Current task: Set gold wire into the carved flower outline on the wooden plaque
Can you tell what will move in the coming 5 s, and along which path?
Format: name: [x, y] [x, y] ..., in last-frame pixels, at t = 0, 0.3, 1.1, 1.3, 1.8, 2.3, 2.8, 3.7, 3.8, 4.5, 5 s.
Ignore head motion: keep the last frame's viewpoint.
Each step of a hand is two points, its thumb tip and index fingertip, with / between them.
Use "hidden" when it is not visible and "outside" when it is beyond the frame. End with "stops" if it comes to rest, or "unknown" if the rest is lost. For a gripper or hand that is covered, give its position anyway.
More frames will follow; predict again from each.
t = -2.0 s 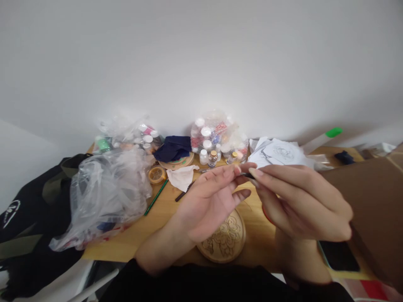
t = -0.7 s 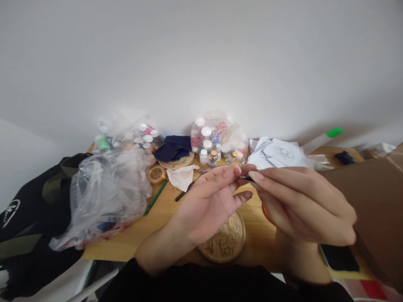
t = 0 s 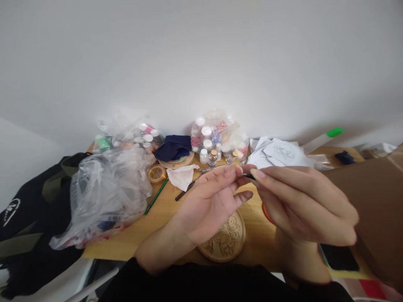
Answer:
black tweezers: [249, 176] [250, 177] [249, 178] [266, 178] [342, 215] [303, 225] [252, 188] [250, 191] [249, 191] [244, 189] [244, 189]
left hand: [237, 167]/[239, 172] [238, 167]/[239, 173] [242, 174]/[244, 178] [213, 162]/[210, 167] unknown
right hand: [256, 176]/[256, 174] [257, 177]/[254, 175] [248, 178]/[248, 178] [264, 175]/[269, 171] [312, 192]/[327, 180] [279, 207]/[276, 200] [239, 187]/[241, 179] [245, 189]/[242, 187] [246, 192]/[243, 191] [245, 199]/[245, 202] [243, 195]/[244, 197]

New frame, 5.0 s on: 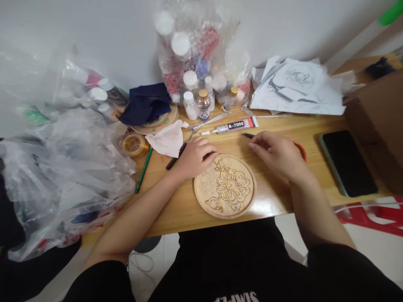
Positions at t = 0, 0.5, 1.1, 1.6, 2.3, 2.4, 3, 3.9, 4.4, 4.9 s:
right hand: [250, 145]/[251, 147] [248, 150]/[247, 152] [251, 151]/[250, 156] [250, 150]/[251, 153] [249, 148]/[248, 149] [248, 147]/[248, 149] [247, 150]/[241, 149] [249, 149]/[243, 149] [249, 149]/[242, 142] [248, 148]/[246, 147]

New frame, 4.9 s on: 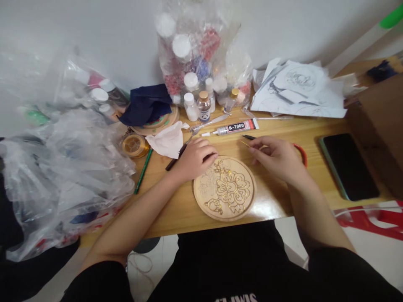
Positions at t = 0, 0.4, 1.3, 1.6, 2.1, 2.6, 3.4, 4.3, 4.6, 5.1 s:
B-7000 glue tube: [236, 127] [236, 127] [236, 127] [236, 127] [236, 127] [236, 127] [236, 127] [241, 122] [271, 140] [272, 137]
small white glue cap: [205, 134] [205, 134] [205, 134] [205, 134] [205, 134] [205, 134] [205, 134] hidden hidden [225, 144]
short piece of gold wire: [244, 143] [244, 151] [228, 157] [229, 157] hidden hidden hidden hidden hidden hidden
left hand: [217, 153]/[215, 158] [217, 153]/[215, 157] [217, 153]/[215, 157] [217, 153]/[215, 157] [218, 154]/[216, 157] [222, 155]/[219, 157] [222, 155]/[218, 158] [239, 127]/[238, 123] [261, 143]/[262, 132] [234, 146]/[226, 145]
right hand: [248, 150]/[246, 148] [245, 153]/[240, 152] [236, 158]/[230, 160] [235, 158]/[229, 159] [235, 159]/[228, 159] [243, 153]/[238, 156] [250, 152]/[244, 153] [257, 152]/[251, 155] [295, 124]/[260, 133] [302, 116]/[274, 132]

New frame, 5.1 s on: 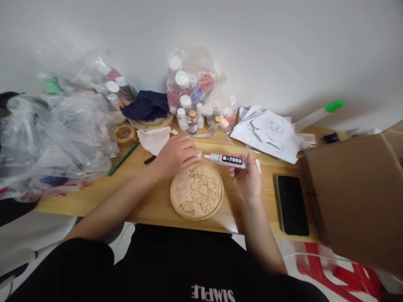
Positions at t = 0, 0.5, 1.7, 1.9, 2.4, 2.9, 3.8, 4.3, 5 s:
B-7000 glue tube: [233, 160] hidden [219, 161] stops
left hand: [202, 158]/[199, 156] [197, 155]/[194, 155] [194, 156]/[196, 154] stops

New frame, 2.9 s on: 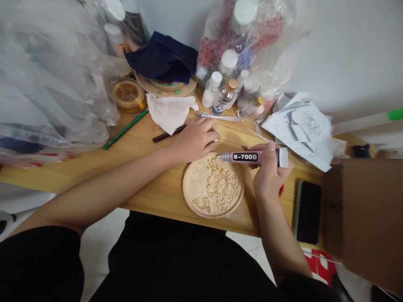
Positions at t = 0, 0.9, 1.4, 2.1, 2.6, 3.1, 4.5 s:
B-7000 glue tube: [250, 156] [251, 156] [252, 157] [252, 156] [250, 157] [249, 159] [264, 155]
right hand: [274, 142]/[250, 151] [272, 142]/[251, 151] [274, 142]/[252, 150] [273, 141]/[252, 150] [271, 142]/[251, 151] [270, 142]/[249, 154] [289, 140]/[266, 151]

